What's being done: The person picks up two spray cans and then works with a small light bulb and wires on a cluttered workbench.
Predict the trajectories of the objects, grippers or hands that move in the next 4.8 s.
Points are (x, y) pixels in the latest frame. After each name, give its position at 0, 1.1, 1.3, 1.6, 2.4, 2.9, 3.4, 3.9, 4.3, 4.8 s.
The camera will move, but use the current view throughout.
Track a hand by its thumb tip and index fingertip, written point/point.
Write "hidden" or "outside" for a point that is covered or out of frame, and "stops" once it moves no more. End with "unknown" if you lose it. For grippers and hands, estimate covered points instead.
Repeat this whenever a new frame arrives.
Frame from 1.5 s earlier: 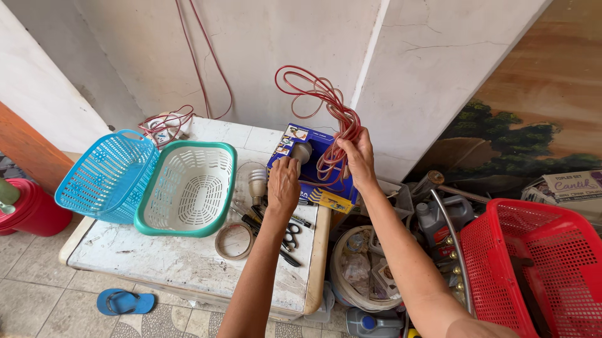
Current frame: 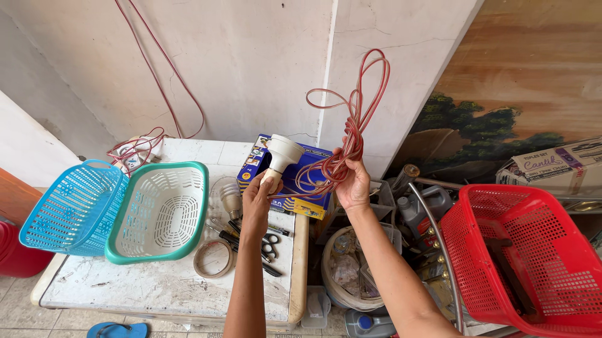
white LED bulb in socket: (280, 157) (372, 154) (385, 155) (394, 172) (386, 183) (374, 175) (387, 189) (382, 191) (401, 194) (353, 180)
long red electrical cord: (350, 143) (508, 154) (487, 182) (474, 201) (448, 203) (426, 211) (421, 204) (418, 221) (419, 239) (411, 224)
left hand: (271, 177)/(272, 169) (369, 190)/(372, 165) (385, 185)/(389, 172) (395, 197)/(398, 189) (398, 195)/(402, 194) (396, 188)/(392, 182) (412, 212)/(402, 200) (410, 211)/(401, 203) (427, 220)/(411, 199) (382, 193)/(372, 189)
right hand: (347, 159)/(345, 138) (501, 169)/(514, 135) (478, 192)/(485, 171) (469, 212)/(474, 202) (444, 213)/(453, 194) (426, 224)/(433, 205) (424, 211)/(433, 186) (429, 213)/(430, 199) (426, 217)/(428, 209) (445, 230)/(442, 223)

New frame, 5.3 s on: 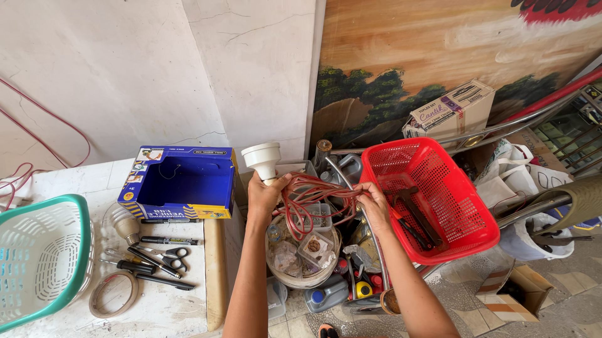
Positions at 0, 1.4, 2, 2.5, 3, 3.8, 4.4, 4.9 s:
white LED bulb in socket: (262, 161) (265, 129) (287, 158) (295, 165) (252, 146) (233, 152) (281, 160) (289, 161)
long red electrical cord: (315, 199) (280, 276) (301, 263) (302, 259) (292, 251) (309, 237) (307, 228) (312, 233)
left hand: (287, 175)/(279, 174) (284, 150)/(282, 144) (306, 182)/(304, 170) (321, 187)/(317, 175) (279, 156)/(278, 158) (261, 164)/(257, 168) (314, 183)/(299, 170) (322, 182)/(313, 170)
right hand: (358, 195)/(357, 192) (328, 209)/(322, 212) (336, 140)/(329, 146) (324, 140)/(318, 145) (295, 230)/(289, 235) (319, 183)/(313, 184) (310, 146)/(315, 147) (313, 145)/(320, 149)

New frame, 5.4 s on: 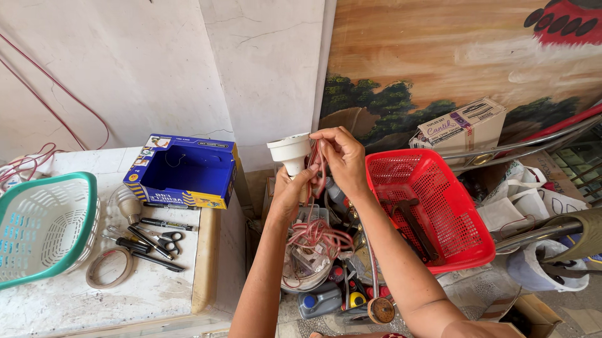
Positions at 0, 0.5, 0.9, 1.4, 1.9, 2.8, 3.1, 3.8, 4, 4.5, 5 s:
white LED bulb in socket: (292, 153) (302, 148) (299, 142) (273, 112) (191, 73) (306, 115) (299, 112) (352, 174) (349, 171) (355, 174) (349, 165)
long red electrical cord: (313, 230) (304, 240) (297, 239) (276, 240) (318, 207) (348, 213) (357, 222) (348, 223) (343, 225) (348, 236) (352, 232)
left hand: (315, 166)/(314, 164) (324, 161)/(323, 162) (322, 173)/(320, 164) (299, 135)/(298, 133) (227, 88)/(222, 92) (329, 138)/(331, 130) (327, 132)/(323, 131) (364, 212)/(369, 190) (363, 205)/(366, 194) (371, 206)/(374, 196) (362, 194)/(368, 191)
right hand: (318, 140)/(310, 134) (323, 138)/(329, 134) (330, 120)/(332, 124) (288, 225)/(296, 216) (380, 217)/(384, 219) (351, 187)/(351, 173) (349, 212)/(347, 205) (387, 184)/(382, 177) (381, 181)/(374, 178) (391, 178)/(389, 177) (382, 180)/(378, 170)

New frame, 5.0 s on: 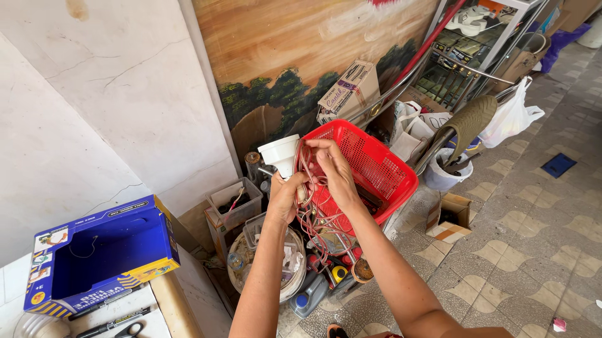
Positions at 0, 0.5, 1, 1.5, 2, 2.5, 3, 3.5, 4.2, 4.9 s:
white LED bulb in socket: (281, 155) (285, 161) (270, 159) (230, 152) (273, 165) (283, 169) (269, 171) (291, 177) (231, 166) (276, 165)
long red electrical cord: (315, 211) (314, 211) (309, 217) (306, 215) (316, 199) (310, 202) (308, 199) (321, 205) (292, 195) (310, 190)
left hand: (306, 175)/(310, 170) (311, 179)/(309, 173) (302, 179)/(301, 170) (268, 166)/(260, 162) (306, 185)/(299, 178) (312, 193)/(306, 177) (297, 192)/(296, 183) (314, 199)/(318, 179) (266, 169)/(257, 156) (304, 182)/(306, 169)
right hand: (318, 153)/(309, 146) (310, 168)/(315, 165) (312, 168)/(311, 165) (323, 203)/(320, 201) (314, 168)/(314, 162) (314, 173)/(313, 173) (321, 184)/(322, 179) (325, 169)/(326, 167) (324, 221)/(317, 214) (319, 165)/(319, 160)

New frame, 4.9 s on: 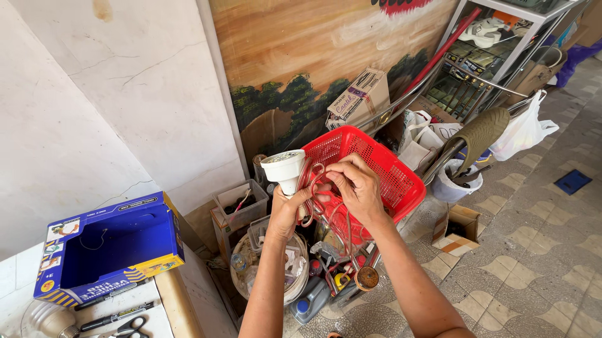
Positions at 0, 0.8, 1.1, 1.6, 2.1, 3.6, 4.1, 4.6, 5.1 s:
white LED bulb in socket: (285, 171) (291, 176) (289, 179) (283, 178) (253, 174) (274, 176) (286, 182) (292, 179) (262, 176)
long red electrical cord: (318, 197) (318, 204) (315, 205) (310, 203) (287, 193) (304, 193) (312, 195) (316, 199) (292, 188)
left hand: (313, 189)/(315, 175) (323, 202)/(315, 191) (318, 203)/(314, 190) (316, 198)/(313, 190) (282, 195)/(293, 167) (302, 200)/(303, 174) (319, 202)/(313, 194) (326, 202)/(320, 183) (298, 188)/(293, 167)
right hand: (328, 172)/(328, 167) (328, 171)/(328, 170) (326, 174)/(325, 173) (316, 177)/(317, 174) (330, 195)/(332, 194) (327, 175)/(325, 166) (325, 173)/(325, 171) (324, 169)/(324, 171) (318, 176)/(314, 169)

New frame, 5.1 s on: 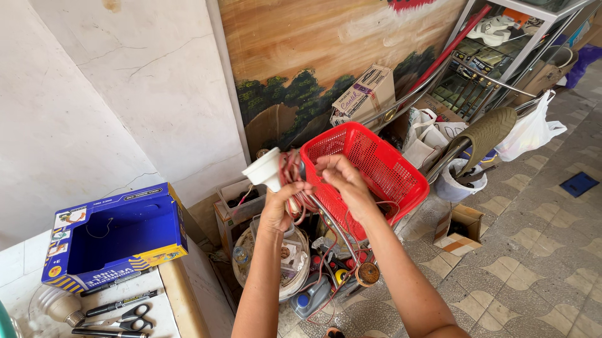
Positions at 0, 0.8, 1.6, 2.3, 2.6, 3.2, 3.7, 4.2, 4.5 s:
white LED bulb in socket: (265, 171) (257, 165) (275, 174) (276, 173) (270, 169) (234, 163) (255, 172) (271, 175) (275, 172)
long red electrical cord: (295, 184) (289, 183) (301, 193) (302, 191) (295, 188) (266, 181) (284, 187) (301, 192) (302, 191)
left hand: (301, 184)/(297, 163) (291, 186)/(283, 158) (308, 190)/(305, 176) (310, 194)/(309, 176) (304, 189)/(298, 165) (274, 179)/(270, 159) (293, 192)/(287, 162) (312, 199)/(302, 169) (310, 193)/(301, 173)
right hand: (322, 172)/(317, 166) (333, 175)/(330, 173) (315, 171)/(315, 166) (317, 167)/(317, 164) (321, 172)/(314, 168) (334, 186)/(330, 185) (319, 163)/(316, 160) (316, 164)/(309, 159) (311, 173)/(307, 159)

